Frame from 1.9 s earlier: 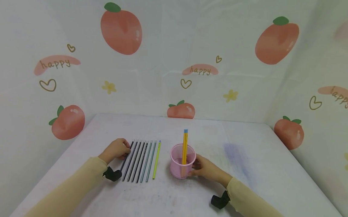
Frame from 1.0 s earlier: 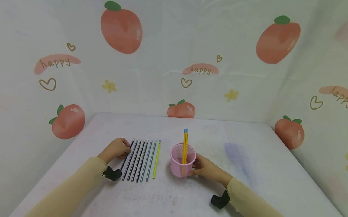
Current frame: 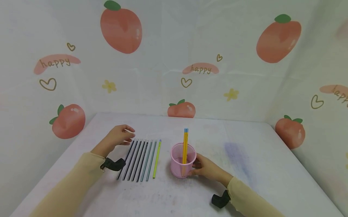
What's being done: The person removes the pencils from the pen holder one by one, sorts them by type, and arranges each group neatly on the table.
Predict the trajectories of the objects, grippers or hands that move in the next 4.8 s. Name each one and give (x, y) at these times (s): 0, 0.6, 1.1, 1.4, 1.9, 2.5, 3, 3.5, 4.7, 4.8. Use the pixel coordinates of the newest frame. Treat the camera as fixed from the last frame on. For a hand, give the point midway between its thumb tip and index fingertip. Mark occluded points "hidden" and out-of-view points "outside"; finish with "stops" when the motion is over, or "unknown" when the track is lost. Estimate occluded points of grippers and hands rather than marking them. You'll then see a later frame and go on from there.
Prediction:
yellow pencil with blue eraser: (184, 152) (184, 152) (184, 152) (184, 152) (184, 152) (183, 146) (175, 128) (156, 124) (124, 150) (123, 152)
left hand: (132, 134) (161, 134) (177, 137) (181, 141) (184, 142) (181, 136) (170, 118) (153, 113) (125, 140) (124, 143)

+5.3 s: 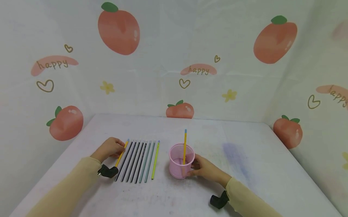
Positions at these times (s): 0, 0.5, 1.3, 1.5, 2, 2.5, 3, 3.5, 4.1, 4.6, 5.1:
left hand: (121, 150) (122, 151) (122, 150) (122, 150) (124, 138) (143, 128) (167, 133) (177, 138) (183, 142) (184, 144) (182, 141)

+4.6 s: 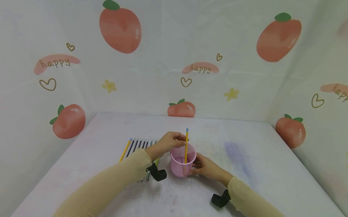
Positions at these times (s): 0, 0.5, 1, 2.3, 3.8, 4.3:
yellow pencil with blue eraser: (186, 151) (184, 149) (180, 137) (144, 139) (115, 158) (115, 159)
left hand: (186, 143) (183, 140) (176, 126) (143, 127) (117, 150) (118, 150)

